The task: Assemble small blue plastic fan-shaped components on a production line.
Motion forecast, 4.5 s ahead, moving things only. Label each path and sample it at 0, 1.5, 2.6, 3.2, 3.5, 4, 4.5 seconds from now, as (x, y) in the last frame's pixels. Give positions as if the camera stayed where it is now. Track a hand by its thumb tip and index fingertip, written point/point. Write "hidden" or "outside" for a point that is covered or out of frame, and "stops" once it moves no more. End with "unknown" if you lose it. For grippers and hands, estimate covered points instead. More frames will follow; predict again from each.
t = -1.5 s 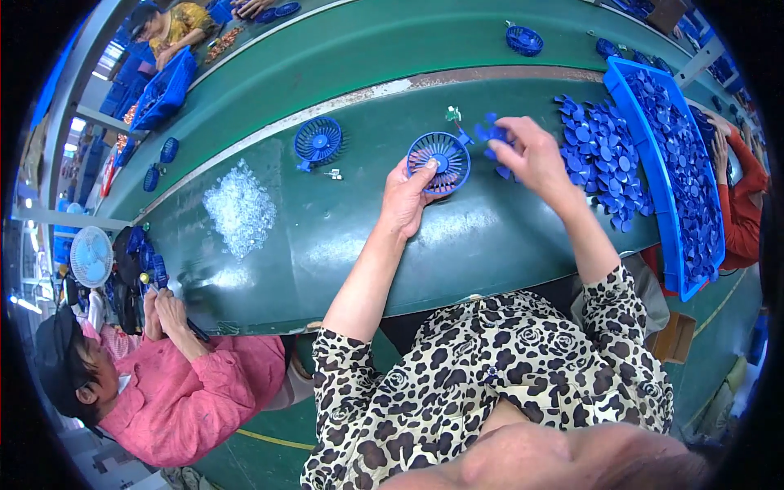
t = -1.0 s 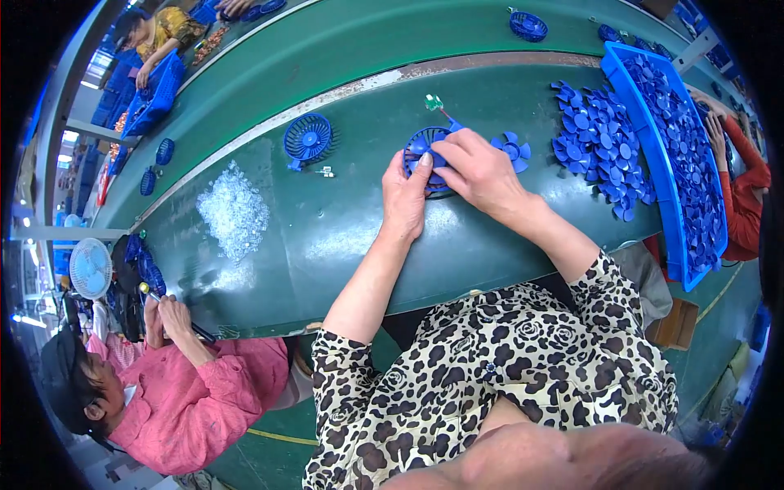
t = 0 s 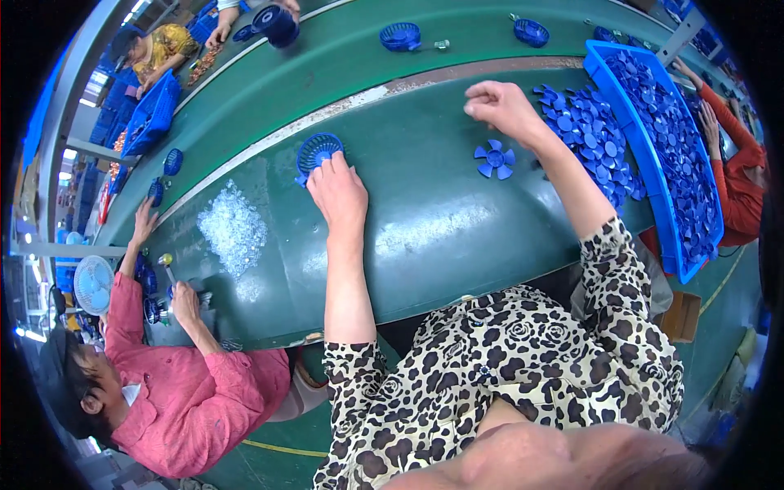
blue fan housing with wired circuit board: (318, 156) (420, 177) (426, 132) (500, 23) stops
round blue fan grille cover: hidden (310, 174) (310, 174) (312, 168) (304, 175) (296, 139) (313, 42)
blue plastic fan propeller: (495, 159) (437, 170) (423, 130) (500, 22) stops
left hand: (350, 172)/(335, 155) (396, 159)/(414, 165) (397, 163)/(386, 155) (340, 178)/(304, 159) (310, 211)/(268, 205) (311, 211)/(266, 202) (310, 212)/(273, 204)
right hand: (467, 109)/(467, 99) (450, 183)/(449, 159) (434, 126)/(441, 126) (440, 169)/(439, 151) stops

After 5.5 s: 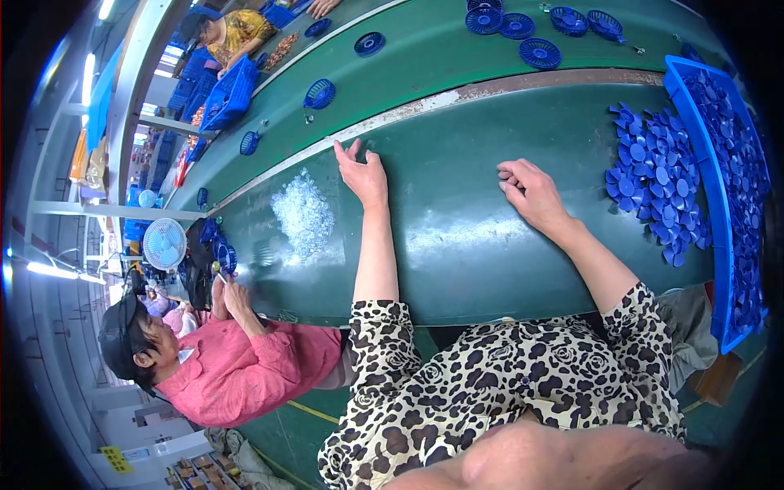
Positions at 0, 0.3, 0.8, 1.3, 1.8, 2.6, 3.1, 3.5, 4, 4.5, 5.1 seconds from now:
blue fan housing with wired circuit board: (320, 93) (320, 93) (419, 59) (555, 193) (576, 223) (529, 201) (509, 210) (526, 212) (705, 84) stops
blue plastic fan propeller: hidden hidden hidden hidden (598, 181) (575, 198) (506, 197) (524, 207) (707, 85) stops
left hand: (370, 153)/(337, 142) (359, 117)/(334, 104) (387, 94)/(378, 85) (453, 158)/(442, 145) (480, 167)/(480, 163) (482, 166)/(491, 164) (508, 183)/(509, 174) (516, 196)/(510, 181) (481, 179)/(473, 166) (497, 174)/(491, 161) (692, 213)/(713, 170)
right hand: (507, 186)/(503, 171) (512, 190)/(510, 175) (503, 197)/(500, 183) (606, 122)/(608, 108) (551, 154)/(554, 139) (569, 201)/(573, 182) (515, 203)/(513, 181) (521, 206)/(535, 194) (546, 96)/(547, 88) (733, 301)/(760, 279) (707, 261)/(738, 246)

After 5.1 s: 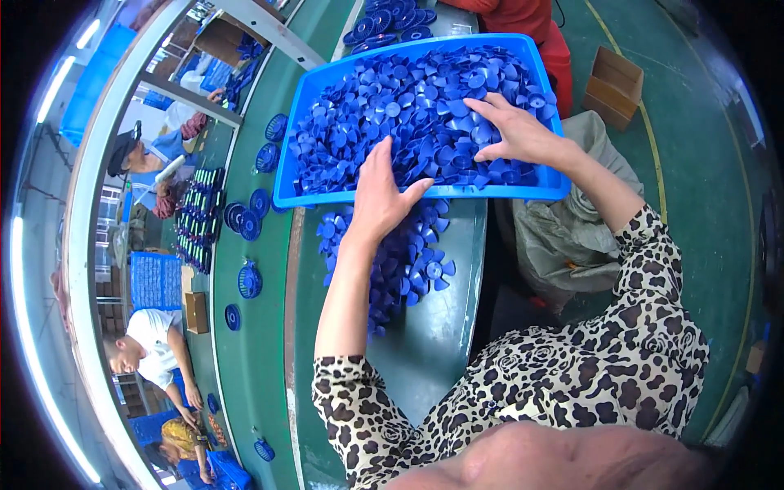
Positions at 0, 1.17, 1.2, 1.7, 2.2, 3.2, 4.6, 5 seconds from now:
bunch of blue fan propellers: hidden (431, 131) (431, 127) (329, 216) (339, 318) hidden hidden hidden
bunch of blue fan propellers: hidden hidden hidden hidden hidden (379, 159) (366, 140) (334, 158)
left hand: (425, 185)/(383, 141) (434, 145)/(410, 114) (431, 140)/(409, 109) (330, 226)/(313, 200) (332, 344)/(325, 336) (334, 150)/(313, 159) (368, 149)/(338, 129) (320, 175)/(291, 147)
right hand: (484, 157)/(470, 99) (453, 144)/(428, 89) (448, 143)/(423, 87) (348, 239)/(309, 203) (359, 323)/(310, 298) (443, 182)/(422, 120) (385, 162)/(376, 104) (349, 181)/(325, 114)

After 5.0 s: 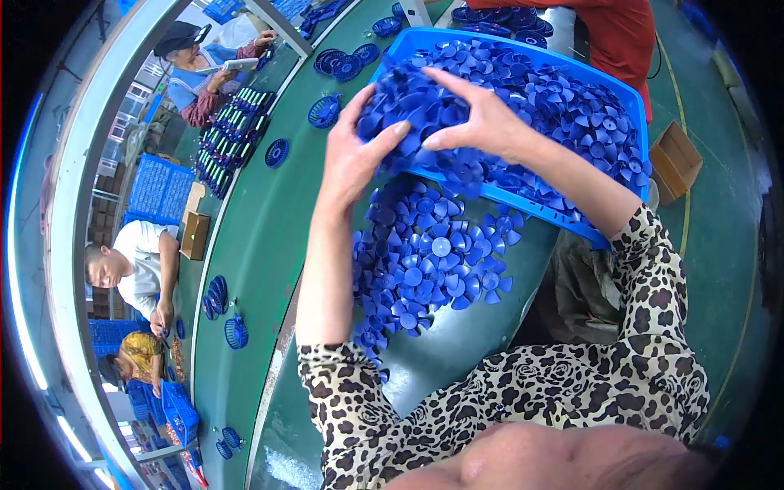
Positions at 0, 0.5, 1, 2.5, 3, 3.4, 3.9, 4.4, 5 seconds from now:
blue fan housing with wired circuit board: (235, 332) (235, 332) (235, 332) (235, 332) (235, 332) (235, 332) (235, 332) (265, 414) (298, 475)
bunch of blue fan propellers: (413, 119) (336, 287) (332, 313) hidden hidden hidden hidden hidden hidden
bunch of blue fan propellers: hidden hidden hidden (475, 152) (475, 140) (377, 184) hidden hidden hidden
left hand: (404, 130)/(373, 92) (338, 329)/(307, 298) (312, 371)/(289, 348) (463, 137)/(429, 118) (485, 139)/(457, 106) (381, 176)/(357, 148) (293, 243)/(279, 235) (270, 290)/(262, 284) (315, 410)/(309, 400)
right hand: (430, 148)/(424, 73) (360, 312)/(335, 260) (413, 242)/(381, 211) (512, 187)/(491, 136) (487, 163)/(474, 129) (402, 201)/(384, 162) (443, 222)/(415, 190) (446, 221)/(422, 196) (345, 162)/(340, 144)

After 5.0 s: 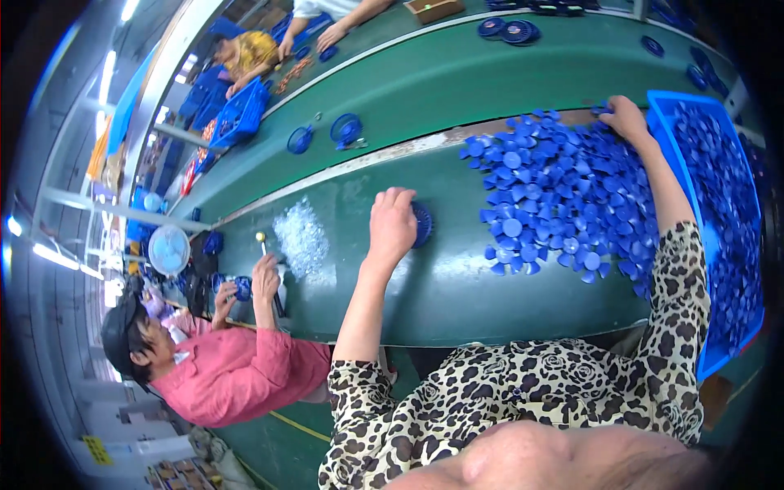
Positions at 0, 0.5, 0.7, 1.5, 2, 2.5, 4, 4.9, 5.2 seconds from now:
blue fan housing with wired circuit board: (414, 224) (365, 246) (370, 230) (405, 249) (388, 230) (400, 222) (524, 107) stops
blue fan housing with wired circuit board: (347, 129) (347, 129) (347, 129) (347, 129) (347, 129) (347, 129) (347, 129) (347, 129) (398, 201)
blue fan housing with wired circuit board: (300, 140) (300, 140) (300, 140) (300, 140) (300, 140) (300, 140) (377, 106) (360, 214) (360, 219)
blue plastic fan propeller: (603, 110) (561, 209) (488, 261) (497, 293) (400, 224) (412, 213) (524, 105) stops
blue plastic fan propeller: hidden hidden hidden hidden hidden hidden (446, 234) (457, 259) (457, 269)
left hand: (413, 207)/(417, 196) (431, 200)/(428, 196) (424, 185)/(418, 183) (433, 194)/(435, 186) (415, 191)/(441, 193) (438, 201)/(440, 193) (395, 112)/(395, 103) (385, 216)/(389, 205) (394, 187)/(395, 180)
right hand: (607, 115)/(613, 104) (568, 208)/(571, 190) (511, 246)/(513, 228) (515, 267)/(518, 250) (446, 217)/(445, 200) (455, 208)/(459, 185) (483, 261)/(477, 239) (491, 248)/(480, 236) (492, 252)/(482, 237)

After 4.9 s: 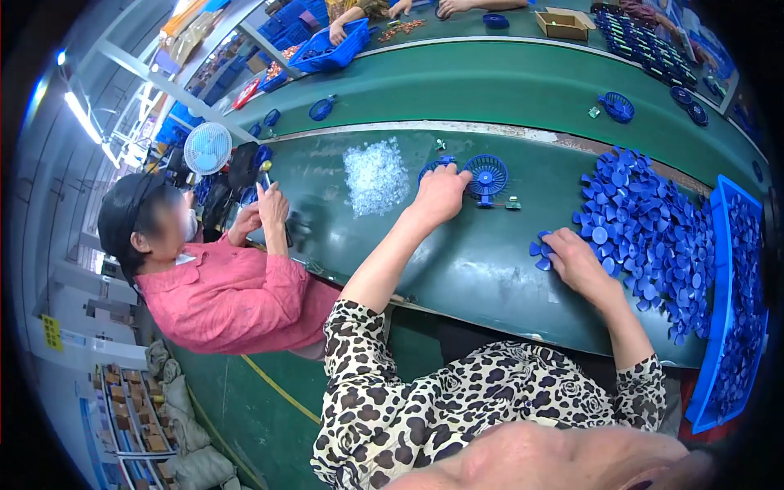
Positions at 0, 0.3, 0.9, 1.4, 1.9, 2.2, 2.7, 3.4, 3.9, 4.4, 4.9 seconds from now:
blue fan housing with wired circuit board: (486, 175) (483, 176) (528, 201) (532, 213) (532, 218) (536, 209) (587, 110) stops
blue fan housing with wired circuit board: (437, 176) (437, 181) (437, 181) (437, 181) (437, 181) (437, 181) (483, 193) (507, 196) (506, 181) (512, 190) (519, 193)
blue plastic fan propeller: (545, 251) (535, 268) (538, 247) (515, 215) (523, 215) (539, 206) (587, 109) stops
blue plastic fan propeller: hidden hidden hidden hidden hidden hidden (617, 156) (615, 137) (514, 188) (513, 189) (521, 192)
left hand: (456, 189)/(463, 180) (473, 165)/(475, 159) (527, 188)/(533, 194) (539, 197)/(548, 205) (544, 214)/(539, 202) (520, 195)/(513, 185) (485, 185)/(483, 171) (488, 186)/(481, 182) (491, 168)/(504, 176) (514, 183)/(516, 179) (518, 189)/(517, 184)
right hand: (552, 259)/(546, 243) (551, 263)/(547, 245) (560, 253)/(569, 231) (545, 226)/(550, 205) (545, 225)/(557, 211) (529, 213)/(541, 213) (617, 159)/(624, 154) (611, 141)/(622, 128) (526, 203)/(523, 172) (522, 197)/(516, 171) (522, 199)/(525, 192)

